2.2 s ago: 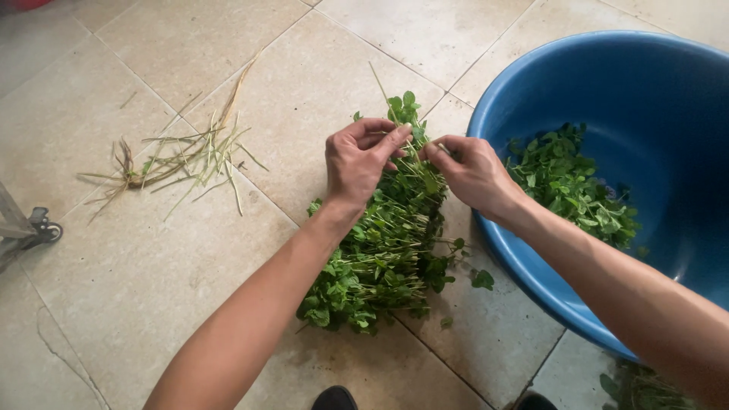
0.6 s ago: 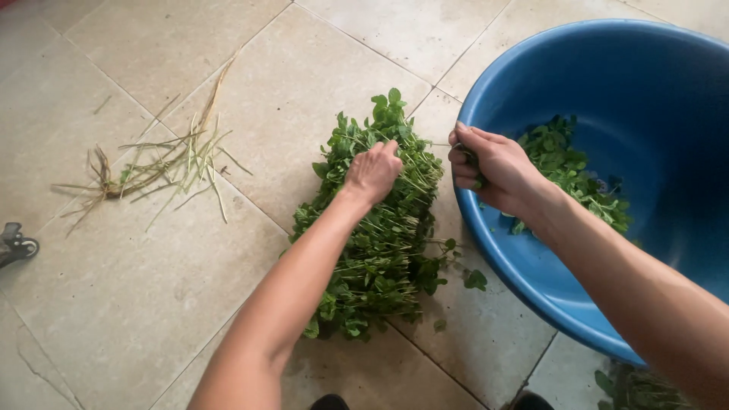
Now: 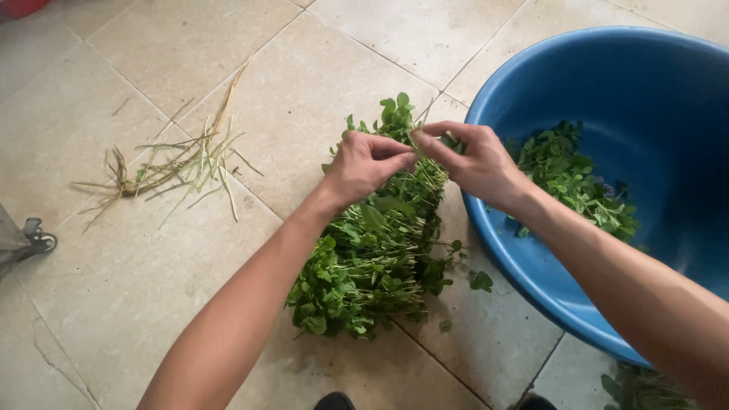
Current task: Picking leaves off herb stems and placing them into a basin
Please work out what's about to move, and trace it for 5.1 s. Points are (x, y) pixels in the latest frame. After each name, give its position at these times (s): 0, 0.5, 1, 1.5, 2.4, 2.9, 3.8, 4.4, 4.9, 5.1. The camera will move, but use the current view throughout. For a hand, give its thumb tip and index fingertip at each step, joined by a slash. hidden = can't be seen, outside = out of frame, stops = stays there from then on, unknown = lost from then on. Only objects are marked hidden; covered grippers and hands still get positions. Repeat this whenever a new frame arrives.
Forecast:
leafy herb stem: (404, 157) (393, 161) (401, 151) (401, 149) (392, 134) (367, 131) hidden hidden hidden hidden
leafy herb stem: hidden hidden hidden hidden hidden hidden hidden (396, 176) (403, 167) (412, 171)
handful of herb leaves: (452, 142) (441, 168) (438, 169) (437, 166) (439, 160) (426, 157) (475, 163) (484, 177) (453, 177) (446, 150)
left hand: (409, 157)/(415, 150) (393, 144)/(391, 139) (409, 155)/(402, 141) (406, 148)/(398, 137) (402, 128)/(392, 132) (372, 123)/(366, 129) (394, 184)/(399, 188) (408, 164)/(411, 162) (413, 125)/(402, 134) (406, 128)/(399, 135)
right hand: (418, 137)/(415, 133) (418, 165)/(413, 180) (415, 177)/(410, 179) (407, 168)/(408, 174) (416, 154)/(410, 165) (404, 154)/(398, 164) (456, 127)/(449, 134) (448, 142)/(445, 153) (415, 133)/(416, 162) (408, 149)/(408, 158)

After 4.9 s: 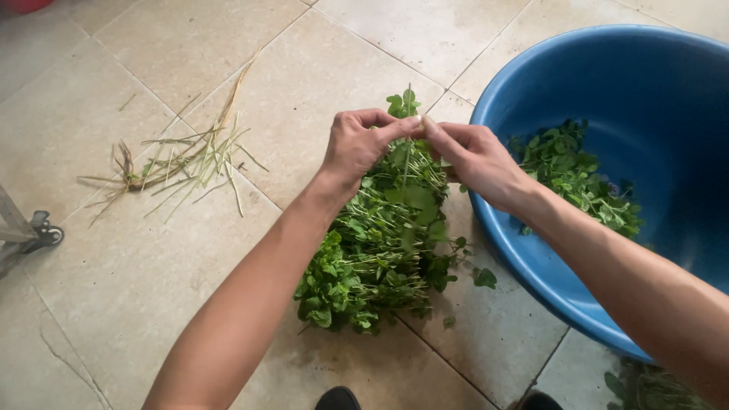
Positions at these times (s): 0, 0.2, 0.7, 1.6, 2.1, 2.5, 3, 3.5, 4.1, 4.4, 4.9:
leafy herb stem: (408, 162) (416, 165) (419, 167) (417, 162) (396, 148) (413, 138) (414, 144) (398, 118) (311, 106) hidden hidden
handful of herb leaves: (458, 171) (451, 144) (450, 144) (447, 146) (444, 166) (447, 159) (446, 154) (456, 150) (462, 168) (474, 150) (479, 165)
left hand: (418, 120)/(407, 129) (411, 123)/(404, 130) (422, 124)/(412, 119) (417, 125)/(404, 123) (387, 108)/(372, 114) (421, 135)/(412, 127) (414, 135)/(403, 124) (409, 123)/(398, 121) (324, 92)/(318, 91) (282, 134)/(274, 131) (378, 190)/(383, 191)
right hand: (421, 127)/(421, 157) (413, 143)/(413, 152) (422, 145)/(420, 146) (420, 147)/(417, 151) (415, 174)/(414, 175) (429, 162)/(420, 161) (417, 156)/(417, 165) (430, 139)/(426, 147) (452, 132)/(442, 142) (471, 111)/(465, 123) (461, 122)/(453, 135)

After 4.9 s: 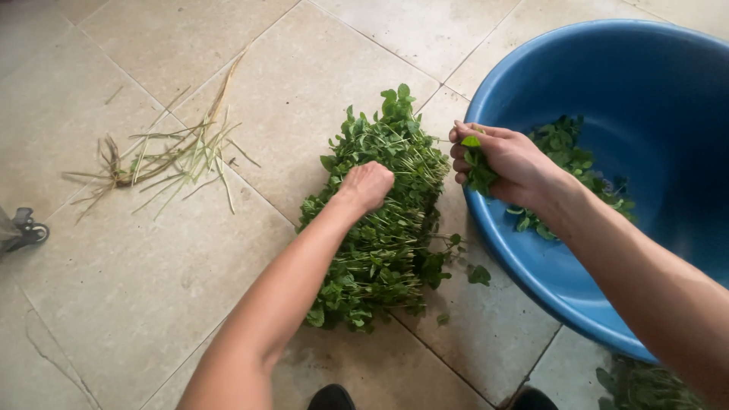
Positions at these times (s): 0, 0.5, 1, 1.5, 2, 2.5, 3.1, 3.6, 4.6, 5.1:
leafy herb stem: hidden (380, 169) (398, 169) (398, 155) (394, 131) (379, 115) (387, 118) (256, 100) hidden hidden
handful of herb leaves: (477, 165) (467, 160) (458, 153) (443, 164) (454, 149) (442, 162) (444, 149) (462, 161) (485, 171) (464, 168)
left hand: (374, 188)/(380, 189) (393, 152)/(398, 146) (401, 159)/(406, 155) (400, 140)/(393, 136) (393, 116)/(385, 119) (372, 101)/(368, 105) (396, 116)/(387, 117) (273, 92)/(265, 84) (415, 187)/(414, 179) (419, 185)/(422, 174)
right hand: (459, 122)/(451, 135) (438, 133)/(432, 140) (429, 157)/(434, 168) (412, 167)/(408, 170) (421, 144)/(415, 152) (415, 161)/(409, 160) (417, 144)/(413, 137) (447, 124)/(441, 135) (460, 130)/(456, 145) (431, 148)/(427, 153)

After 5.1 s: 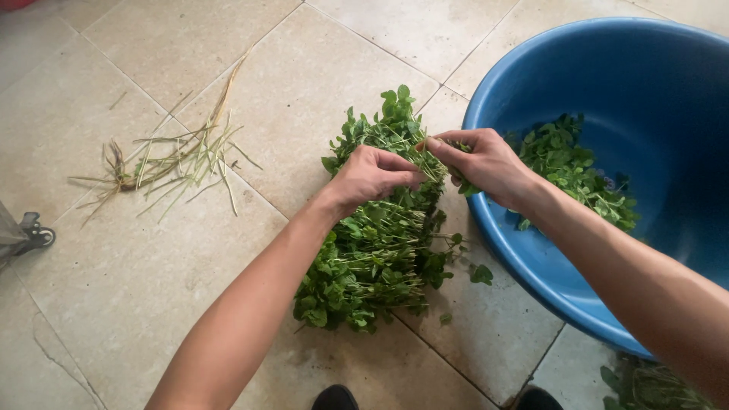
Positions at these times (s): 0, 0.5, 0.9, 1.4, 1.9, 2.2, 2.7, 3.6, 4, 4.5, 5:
leafy herb stem: (412, 184) (394, 172) (402, 154) (385, 121) (409, 133) (368, 105) hidden hidden hidden hidden hidden
leafy herb stem: hidden hidden hidden hidden hidden hidden hidden (417, 137) (397, 129) hidden hidden
handful of herb leaves: (462, 164) (474, 161) (455, 186) (461, 176) (444, 149) (456, 158) (475, 156) (449, 147) (456, 160) (475, 162) (477, 163)
left hand: (418, 181)/(421, 171) (396, 167)/(393, 161) (396, 133)/(388, 133) (383, 110)/(377, 116) (411, 133)/(405, 132) (375, 104)/(375, 107) (382, 158)/(386, 141) (418, 127)/(414, 120) (400, 127)/(403, 123) (300, 142)/(288, 133) (385, 176)/(386, 179)
right hand: (430, 145)/(426, 149) (440, 143)/(440, 158) (420, 172)/(413, 174) (436, 143)/(438, 158) (420, 152)/(416, 151) (434, 139)/(431, 147) (459, 128)/(454, 136) (419, 147)/(414, 148) (429, 133)/(431, 149) (450, 130)/(446, 143) (452, 133)/(448, 145)

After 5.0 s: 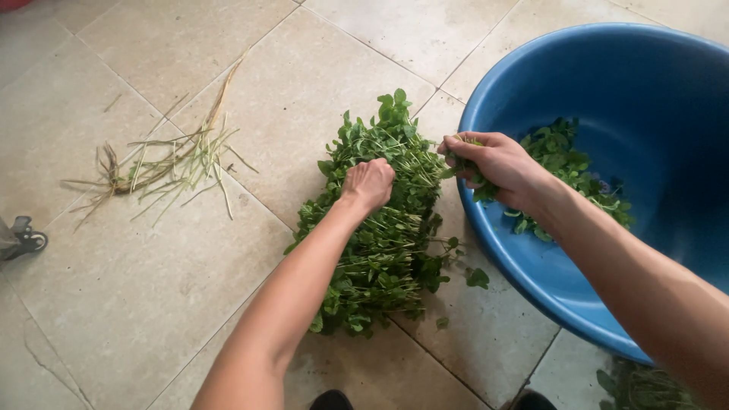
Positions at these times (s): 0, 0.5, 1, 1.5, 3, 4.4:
leafy herb stem: hidden (378, 155) (406, 145) (413, 143) (383, 119) hidden
handful of herb leaves: (473, 169) (471, 172) (441, 152) (440, 153) (446, 168) (474, 172)
left hand: (382, 181)/(383, 183) (379, 150)/(376, 148) (407, 137)/(401, 141) (414, 133)/(404, 127) (380, 105)/(370, 109) (389, 176)/(387, 180)
right hand: (448, 139)/(444, 151) (439, 145)/(437, 155) (406, 155)/(407, 153) (421, 158)/(418, 159) (415, 155)/(412, 162) (453, 138)/(450, 152)

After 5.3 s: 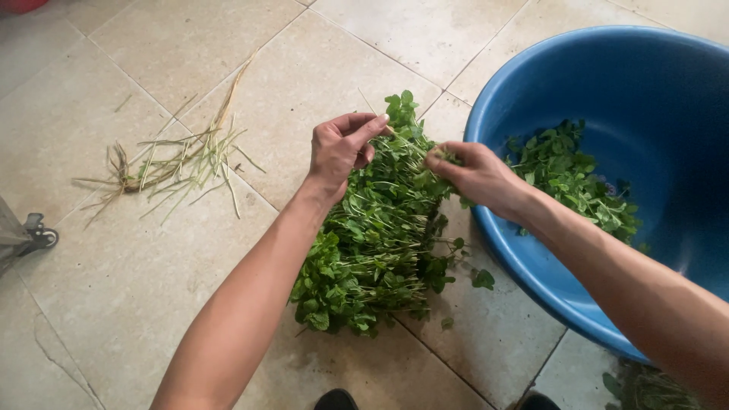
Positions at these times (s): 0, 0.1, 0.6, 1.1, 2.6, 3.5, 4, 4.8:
leafy herb stem: (393, 131) (395, 130) (414, 136) (418, 139) hidden hidden hidden hidden
leafy herb stem: hidden hidden hidden hidden hidden (401, 180) (400, 169) (407, 128)
handful of herb leaves: (451, 169) (456, 168) (457, 163) (448, 161) (483, 162) (459, 153) (453, 174) (451, 177)
left hand: (384, 117)/(379, 119) (382, 113)/(378, 115) (406, 131)/(400, 131) (415, 134)/(411, 134) (395, 168)/(398, 165) (420, 165)/(417, 153) (407, 147)/(398, 142) (414, 139)/(406, 130)
right hand: (425, 165)/(422, 167) (432, 153)/(428, 155) (430, 143)/(424, 149) (419, 147)/(417, 155) (465, 131)/(459, 140) (426, 135)/(432, 156) (420, 163)/(418, 174) (425, 145)/(424, 157)

